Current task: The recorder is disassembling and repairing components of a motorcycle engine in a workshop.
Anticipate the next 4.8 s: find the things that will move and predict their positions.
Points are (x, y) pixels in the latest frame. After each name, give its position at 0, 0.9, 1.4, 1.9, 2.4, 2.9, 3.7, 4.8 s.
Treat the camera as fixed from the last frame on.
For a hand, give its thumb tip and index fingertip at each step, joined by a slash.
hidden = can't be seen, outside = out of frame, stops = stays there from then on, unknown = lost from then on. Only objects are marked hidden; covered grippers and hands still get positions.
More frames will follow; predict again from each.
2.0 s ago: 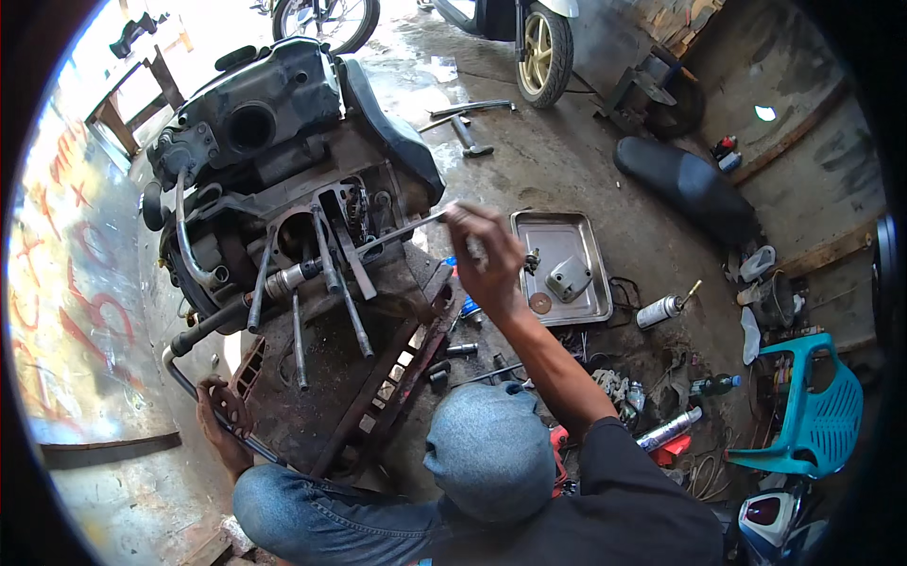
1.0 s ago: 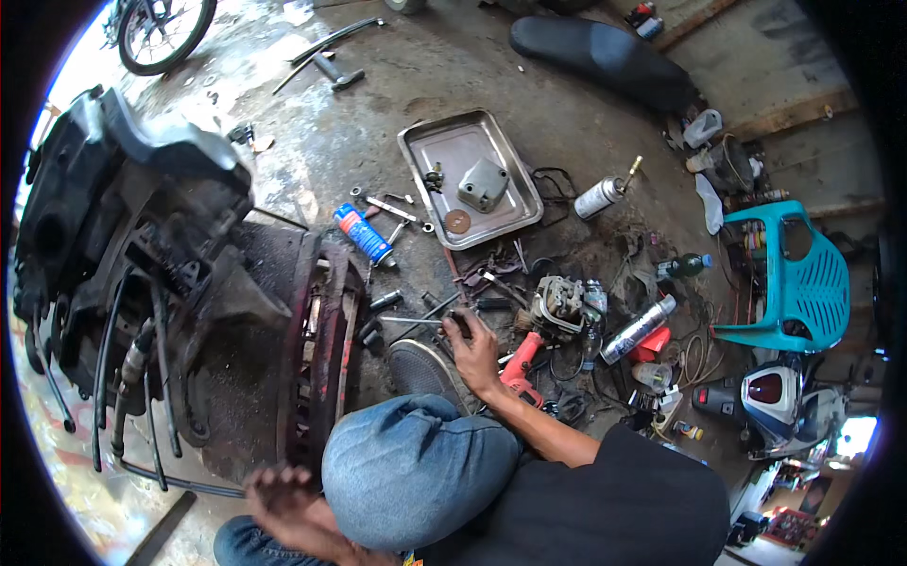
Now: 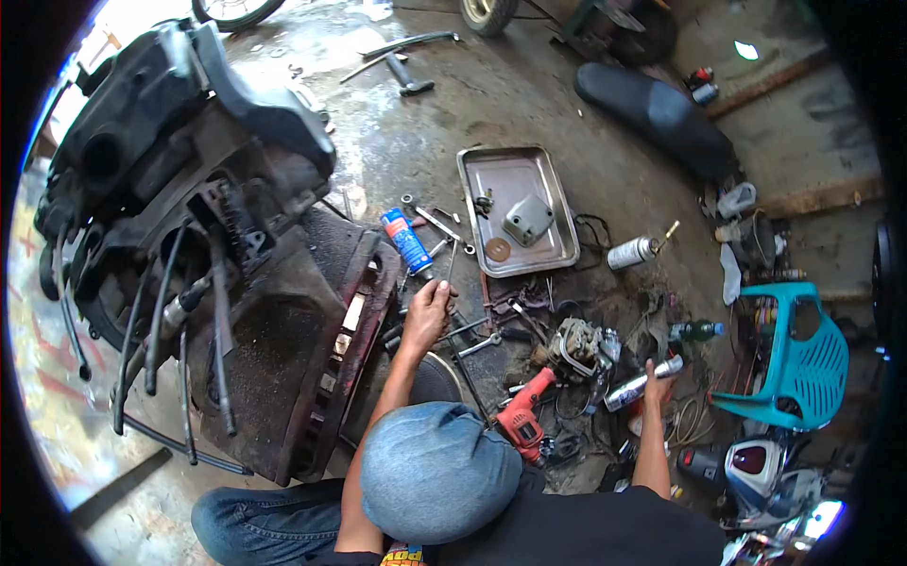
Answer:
thin metal screwdriver rod: (452, 267) (415, 265) stops
silver spray can with red straw: (643, 383) (477, 342) (454, 330) (451, 310) (454, 331) (454, 314) (466, 328) (459, 339)
left hand: (446, 283)/(453, 296) (415, 278)/(429, 287) (416, 275)/(431, 284) (413, 275)/(429, 285) (417, 276)/(425, 280) (417, 274)/(427, 281) (412, 271)/(416, 295) (407, 270)/(411, 298)
right hand: (649, 360)/(678, 371) (453, 367)/(475, 319) (430, 353)/(448, 307) (426, 332)/(445, 290) (430, 354)/(448, 313) (429, 334)/(446, 293) (440, 349)/(461, 306) (437, 362)/(453, 314)

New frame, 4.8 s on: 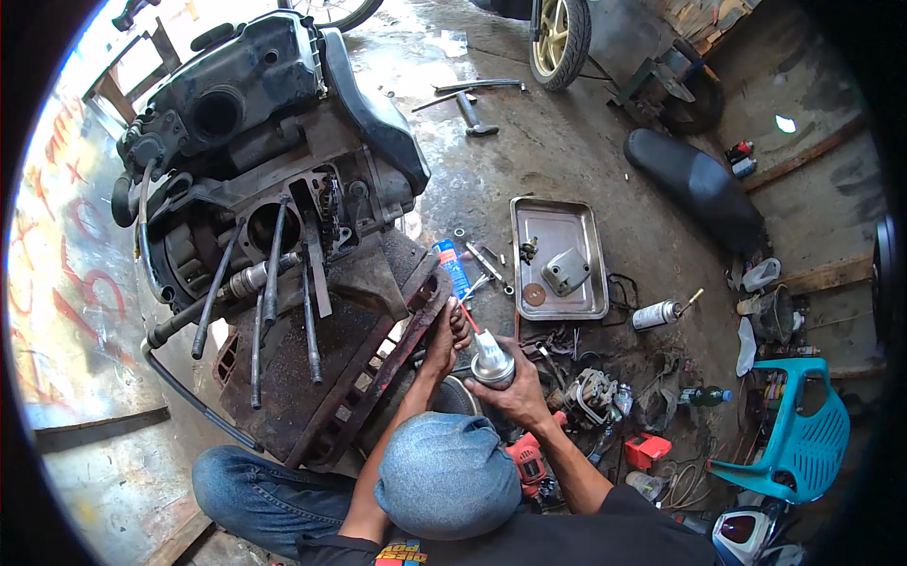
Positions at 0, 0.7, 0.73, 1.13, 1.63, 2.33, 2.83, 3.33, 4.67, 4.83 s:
thin metal screwdriver rod: (466, 293) (465, 294) (465, 294) (469, 291) (471, 295) (496, 314) (471, 327) (483, 324) (453, 353) (479, 367)
silver spray can with red straw: (492, 365) (500, 359) (497, 363) (509, 353) (567, 318) (616, 294) (616, 307) stops
small dark scrap: hidden hidden hidden hidden hidden hidden hidden (554, 342) (491, 371) (482, 384)
left hand: (452, 297)/(450, 323) (450, 297)/(449, 322) (450, 297)/(449, 322) (451, 296)/(452, 320) (463, 301)/(478, 304) (496, 315)/(486, 339) (470, 327)/(467, 329) (483, 324)/(468, 355) (439, 381)/(456, 382) (436, 379)/(453, 382)
right hand: (467, 383)/(489, 342) (475, 376)/(498, 336) (472, 381)/(495, 340) (480, 374)/(503, 334) (541, 326)/(571, 302) (601, 307)/(626, 286) (512, 392)/(517, 378) (551, 341)/(562, 336) (477, 375)/(476, 367) (466, 389)/(464, 376)

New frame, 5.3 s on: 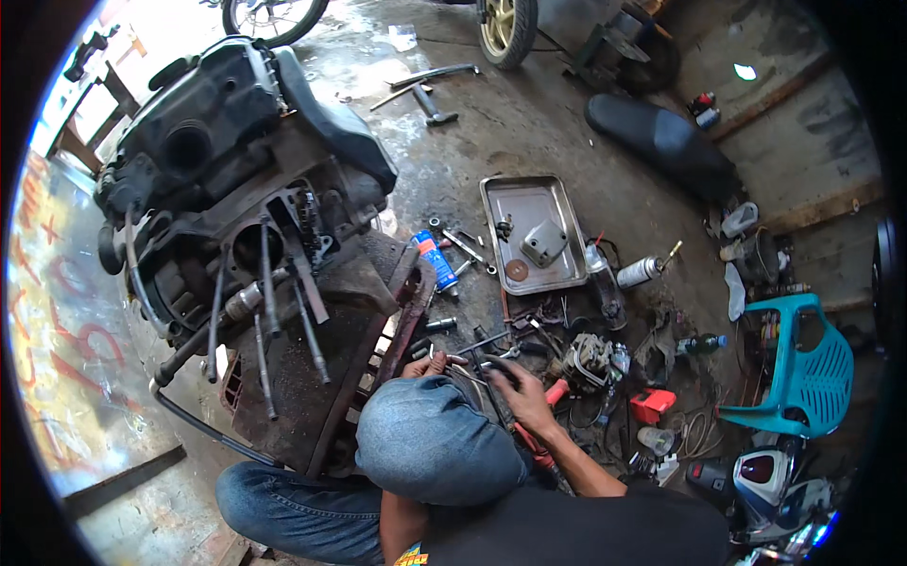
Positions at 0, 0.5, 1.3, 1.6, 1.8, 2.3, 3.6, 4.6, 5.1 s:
thin metal screwdriver rod: (466, 372) (453, 379) (435, 398) (440, 390) (443, 387) (445, 337) hidden hidden hidden
L-shaped socket wrench with extension: (160, 379) (160, 379) (160, 379) (160, 379) (160, 379) (160, 379) (160, 379) (174, 358) (177, 357)
dark grey rag: hidden hidden (580, 454) (577, 458) (603, 458) (473, 352) hidden hidden hidden
left hand: (443, 354)/(460, 365) (426, 355)/(440, 369) (406, 360)/(424, 375) (409, 360)/(427, 375) (417, 358)/(434, 373) (449, 330)/(452, 357) (185, 454)/(193, 418) (225, 419)/(241, 410) (228, 418)/(242, 408)
right hand: (493, 376)/(493, 363) (504, 400)/(499, 413) (572, 461)/(583, 454) (583, 455)/(600, 447) (625, 448)/(634, 452) (471, 369)/(481, 344) (365, 273)/(361, 266) (373, 280)/(360, 255) (363, 268)/(366, 252)

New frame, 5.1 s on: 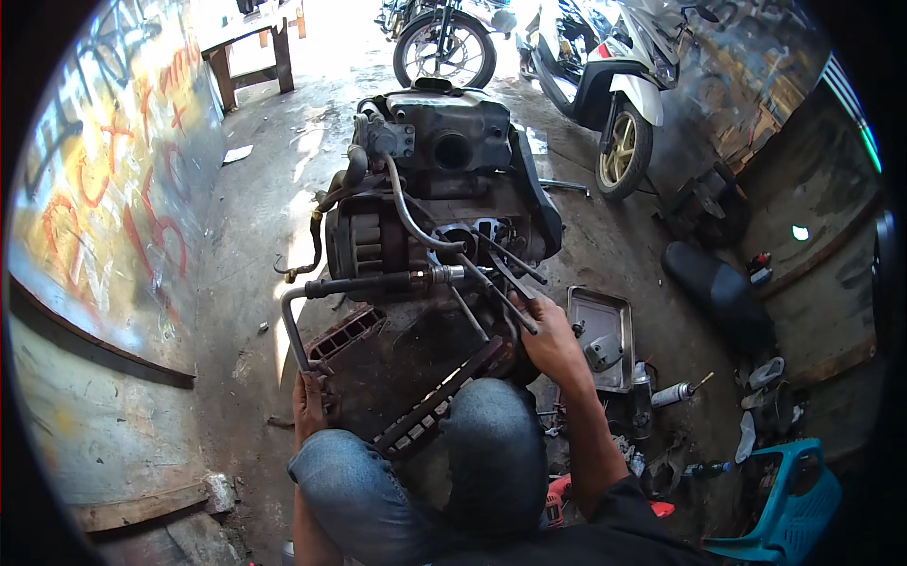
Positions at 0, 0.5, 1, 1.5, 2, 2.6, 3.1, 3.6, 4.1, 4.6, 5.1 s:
left hand: (302, 372)/(318, 371) (300, 374)/(320, 374) (304, 375)/(323, 373) (305, 370)/(323, 368) (299, 370)/(321, 375) (293, 373)/(314, 378) (296, 373)/(317, 373) (280, 314)/(318, 338) (279, 276)/(304, 313) (290, 268)/(300, 307) (295, 270)/(297, 307)
right hand: (513, 299)/(511, 292) (513, 298)/(509, 300) (516, 290)/(504, 302) (521, 293)/(512, 300) (518, 303)/(517, 305) (495, 310)/(500, 290) (498, 304)/(503, 284) (508, 287)/(506, 305) (510, 289)/(509, 314) (505, 286)/(501, 312) (506, 284)/(507, 302)

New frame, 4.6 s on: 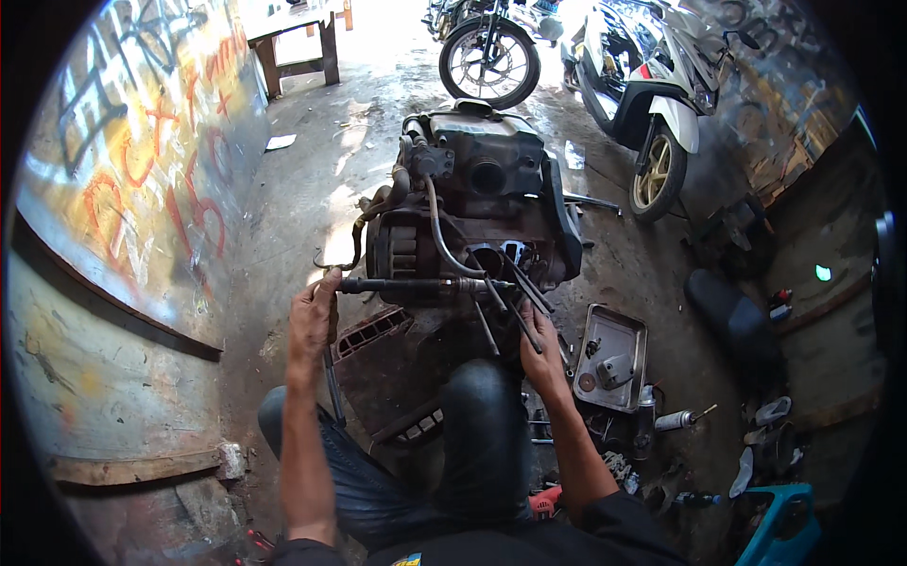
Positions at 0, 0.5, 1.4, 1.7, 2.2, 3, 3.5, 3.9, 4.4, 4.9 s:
left hand: (331, 268)/(337, 302) (336, 269)/(333, 301) (342, 267)/(346, 288) (340, 271)/(350, 288) (336, 290)/(333, 307) (324, 271)/(335, 285) (325, 277)/(313, 298) (316, 355)/(326, 361) (320, 381)/(316, 406) (322, 396)/(321, 422)
right hand: (525, 302)/(519, 324) (527, 300)/(526, 316) (540, 289)/(532, 303) (537, 293)/(528, 302) (522, 307)/(520, 318) (516, 314)/(509, 316) (519, 297)/(504, 311) (518, 304)/(504, 320) (521, 296)/(503, 333) (516, 307)/(507, 326)

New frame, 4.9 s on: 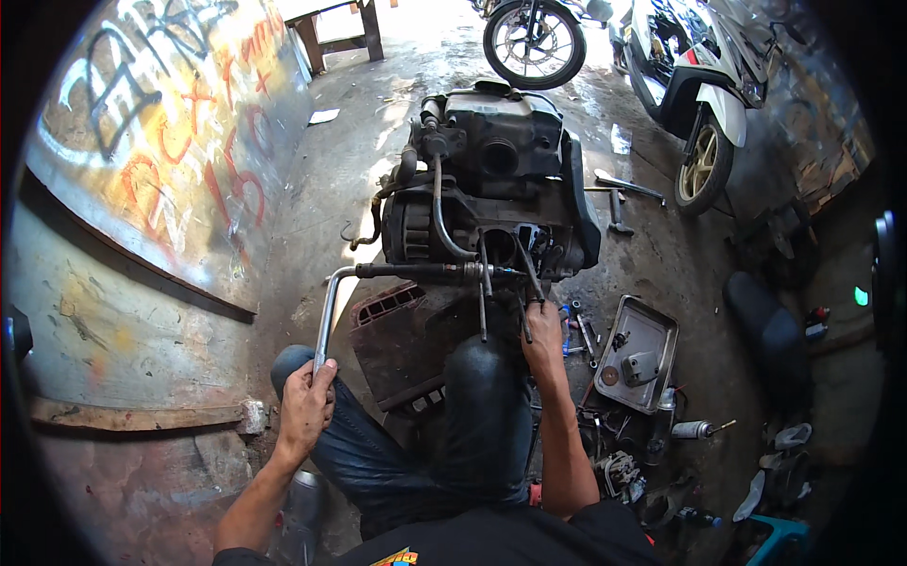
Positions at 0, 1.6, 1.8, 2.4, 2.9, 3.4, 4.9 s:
L-shaped socket wrench with extension: (343, 272) (340, 261) (336, 266) (369, 256) (321, 264) (321, 266) (332, 254)
left hand: (330, 361)/(326, 385) (342, 256)/(348, 270) (339, 257)/(340, 275) (378, 239)/(373, 260) (330, 246)/(313, 265) (333, 248)/(317, 267) (336, 247)/(338, 272)

